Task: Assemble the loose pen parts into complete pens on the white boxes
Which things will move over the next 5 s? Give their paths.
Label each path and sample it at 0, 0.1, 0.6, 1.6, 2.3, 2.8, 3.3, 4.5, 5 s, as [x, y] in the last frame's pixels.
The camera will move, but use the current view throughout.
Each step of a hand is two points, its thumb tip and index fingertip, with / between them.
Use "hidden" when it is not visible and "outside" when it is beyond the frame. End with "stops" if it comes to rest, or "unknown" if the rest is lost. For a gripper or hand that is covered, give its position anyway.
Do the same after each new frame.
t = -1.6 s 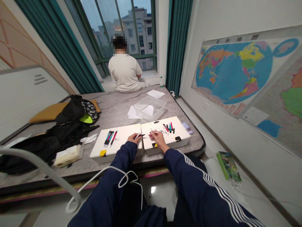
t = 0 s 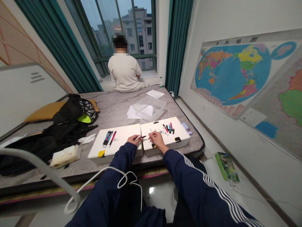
clear pen with black grip: [140, 137] [140, 137] [141, 138] [142, 138] [139, 134] [138, 134] stops
left hand: [142, 139]/[141, 137] [142, 138]/[141, 137] [143, 138]/[142, 137] [140, 134]/[141, 135] [141, 137]/[141, 136] [140, 135]/[141, 134] stops
right hand: [149, 133]/[150, 136] [148, 134]/[149, 136] [148, 135]/[147, 136] [147, 135]/[146, 136] [139, 136]/[139, 133] [159, 126]/[159, 126] [148, 128]/[148, 127] [135, 133]/[133, 130] [153, 127]/[149, 127]

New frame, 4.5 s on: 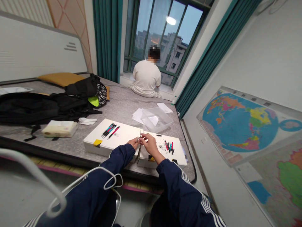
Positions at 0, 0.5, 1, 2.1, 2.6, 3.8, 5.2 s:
right hand: [142, 139]/[141, 135] [156, 139]/[153, 138] [154, 139]/[154, 140] [141, 146]/[140, 144] [142, 138]/[142, 141] [143, 138]/[141, 137] [149, 140]/[148, 142]

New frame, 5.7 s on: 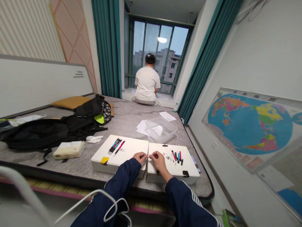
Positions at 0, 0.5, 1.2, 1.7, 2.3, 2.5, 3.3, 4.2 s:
right hand: [150, 155]/[152, 157] [150, 157]/[151, 159] [152, 160]/[152, 158] [151, 157]/[151, 162] [151, 159]/[151, 156] [151, 158]/[151, 160] [154, 156]/[153, 157] [157, 154]/[155, 156]

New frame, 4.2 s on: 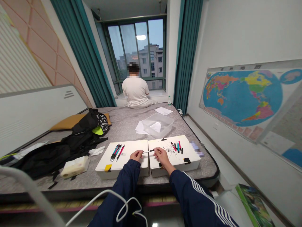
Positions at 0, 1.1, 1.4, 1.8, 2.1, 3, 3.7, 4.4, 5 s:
clear pen with black grip: [148, 151] [145, 154] [146, 155] [146, 154] [147, 153] [134, 156] [137, 157] stops
left hand: [143, 151]/[144, 153] [141, 150]/[140, 151] [142, 151]/[141, 152] [142, 152]/[141, 152] [143, 152]/[141, 151] [131, 147]/[133, 150] [135, 150]/[137, 148] [140, 151]/[140, 153] [142, 153]/[141, 153]
right hand: [155, 150]/[154, 152] [151, 153]/[152, 160] [152, 153]/[152, 155] [152, 153]/[152, 156] [153, 152]/[153, 156] [151, 155]/[153, 160] [176, 150]/[176, 150] [172, 156]/[172, 155] [175, 142]/[173, 143]

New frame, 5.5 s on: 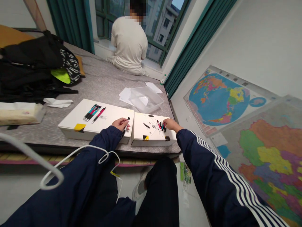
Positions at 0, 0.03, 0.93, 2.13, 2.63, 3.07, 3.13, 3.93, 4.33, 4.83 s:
clear pen with black grip: [126, 126] [126, 126] [127, 125] [128, 124] [128, 123] [128, 122] [129, 123] [161, 158] [172, 182] [167, 189]
left hand: [130, 121]/[128, 121] [130, 121]/[128, 121] [132, 120]/[128, 121] [133, 120]/[128, 120] [131, 119]/[128, 120] [133, 117]/[129, 118] [134, 117]/[131, 118] [159, 161]/[157, 156] [169, 184]/[169, 176] [164, 188]/[166, 181]
right hand: [166, 126]/[163, 125] [167, 126]/[164, 125] [171, 128]/[170, 128] [161, 123]/[160, 124] [154, 125]/[154, 125] [151, 121]/[149, 120] [150, 121]/[148, 120] [175, 158]/[168, 154] [182, 179]/[175, 180] [181, 193]/[175, 191]

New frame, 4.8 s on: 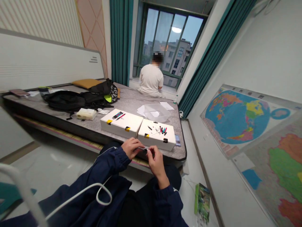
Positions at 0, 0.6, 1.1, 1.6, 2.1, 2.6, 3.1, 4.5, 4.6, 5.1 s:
clear pen with black grip: [143, 149] [145, 156] [144, 159] [144, 158] [143, 154] [129, 126] [125, 118] hidden hidden [125, 118]
left hand: [141, 148]/[145, 147] [143, 156]/[147, 154] [142, 158]/[146, 157] [141, 158]/[146, 156] [141, 152]/[144, 152] [130, 126]/[131, 127] [125, 122]/[126, 123] [132, 115]/[130, 114] [137, 117]/[136, 115] [148, 126]/[150, 125]
right hand: [150, 150]/[148, 152] [151, 157]/[149, 159] [151, 161]/[150, 162] [151, 160]/[149, 162] [153, 156]/[151, 158] [158, 139]/[157, 141] [171, 130]/[170, 132] stops

